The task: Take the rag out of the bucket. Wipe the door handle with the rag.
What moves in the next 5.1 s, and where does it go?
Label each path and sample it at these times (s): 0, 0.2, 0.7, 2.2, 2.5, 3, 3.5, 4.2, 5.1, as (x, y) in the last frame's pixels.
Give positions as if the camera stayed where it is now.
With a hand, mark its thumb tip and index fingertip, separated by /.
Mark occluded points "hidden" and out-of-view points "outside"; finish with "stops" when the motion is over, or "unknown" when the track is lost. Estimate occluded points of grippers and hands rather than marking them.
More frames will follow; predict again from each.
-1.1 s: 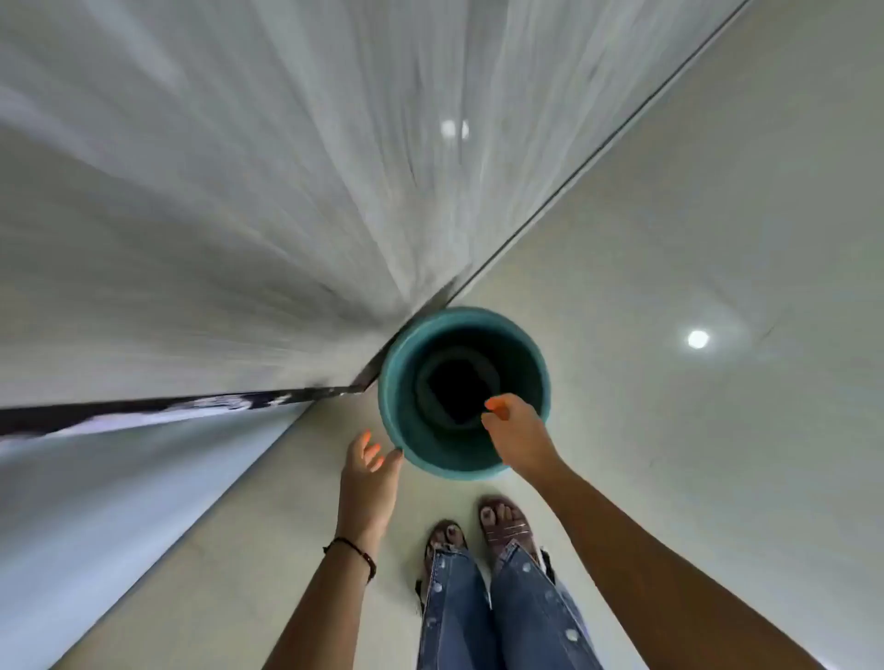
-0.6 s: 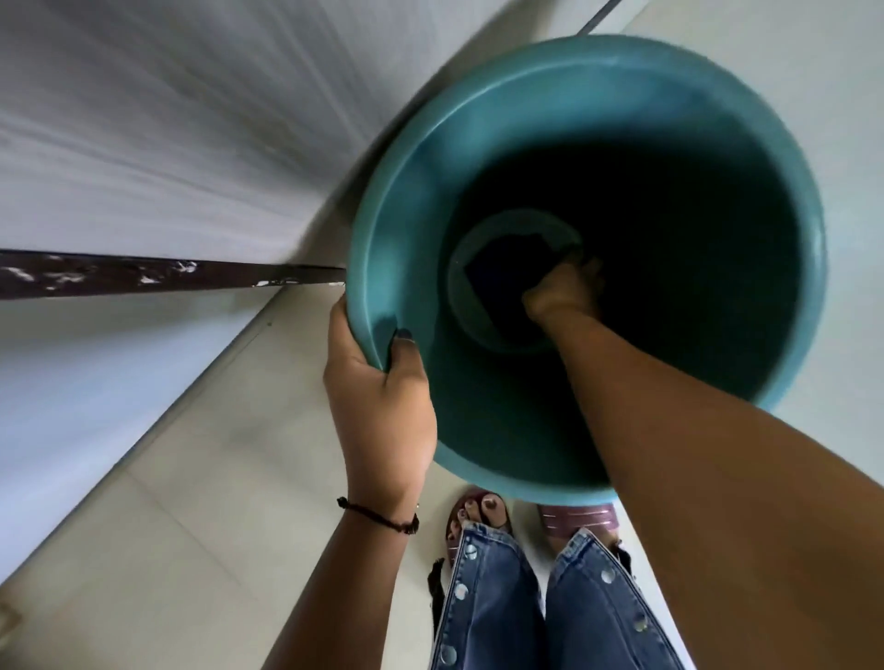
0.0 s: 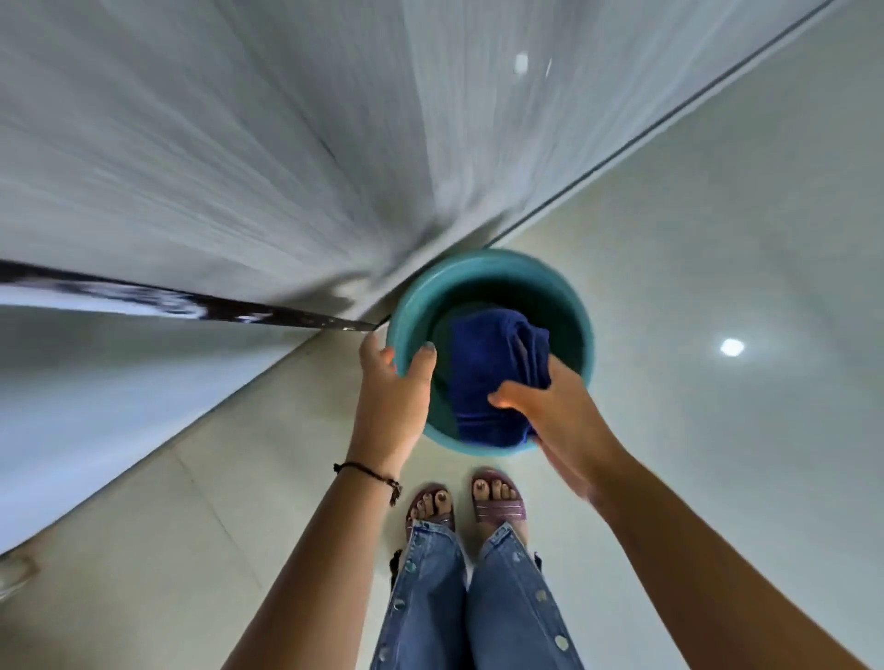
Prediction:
dark blue rag: (495, 376) (473, 572) hidden hidden hidden hidden hidden hidden hidden
left hand: (431, 345)/(390, 334) (411, 505)/(442, 463) unknown
right hand: (490, 403)/(489, 364) (465, 621)/(435, 503) unknown

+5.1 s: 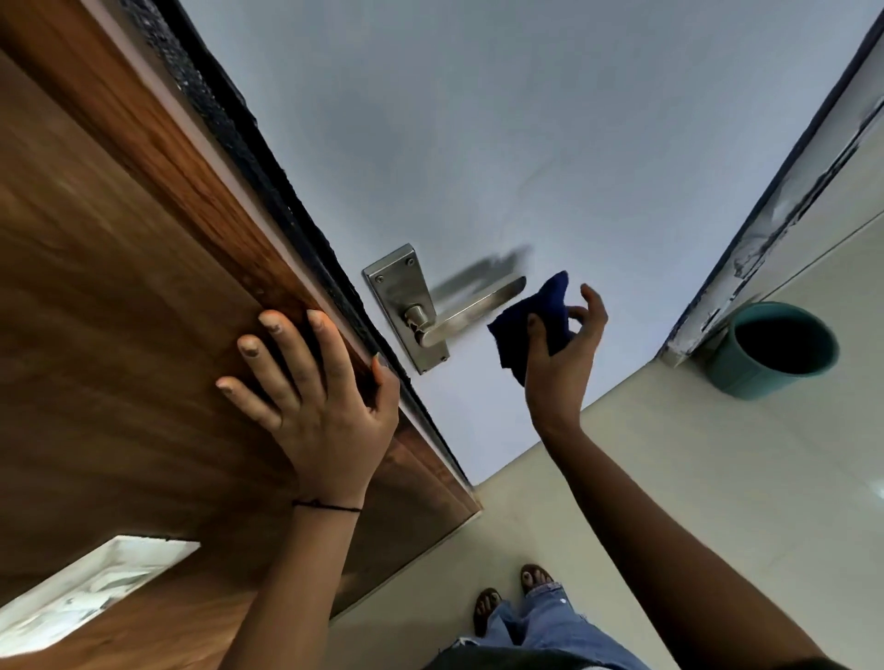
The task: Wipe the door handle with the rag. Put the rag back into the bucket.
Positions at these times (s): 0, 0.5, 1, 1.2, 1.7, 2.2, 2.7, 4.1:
dark blue rag: (532, 326) (467, 334) (453, 343) (491, 319) (506, 317) (428, 370) (716, 348) (813, 335)
left hand: (370, 350)/(303, 311) (370, 352)/(308, 309) (368, 352)/(306, 308) (369, 352)/(308, 311) (369, 354)/(312, 312) (371, 355)/(306, 310) (720, 331)/(691, 311) (805, 341)/(790, 335)
right hand: (539, 319)/(580, 288) (470, 336)/(474, 293) (468, 345)/(467, 301) (504, 320)/(504, 275) (529, 305)/(521, 272) (427, 355)/(436, 332) (729, 328)/(739, 314) (829, 330)/(823, 328)

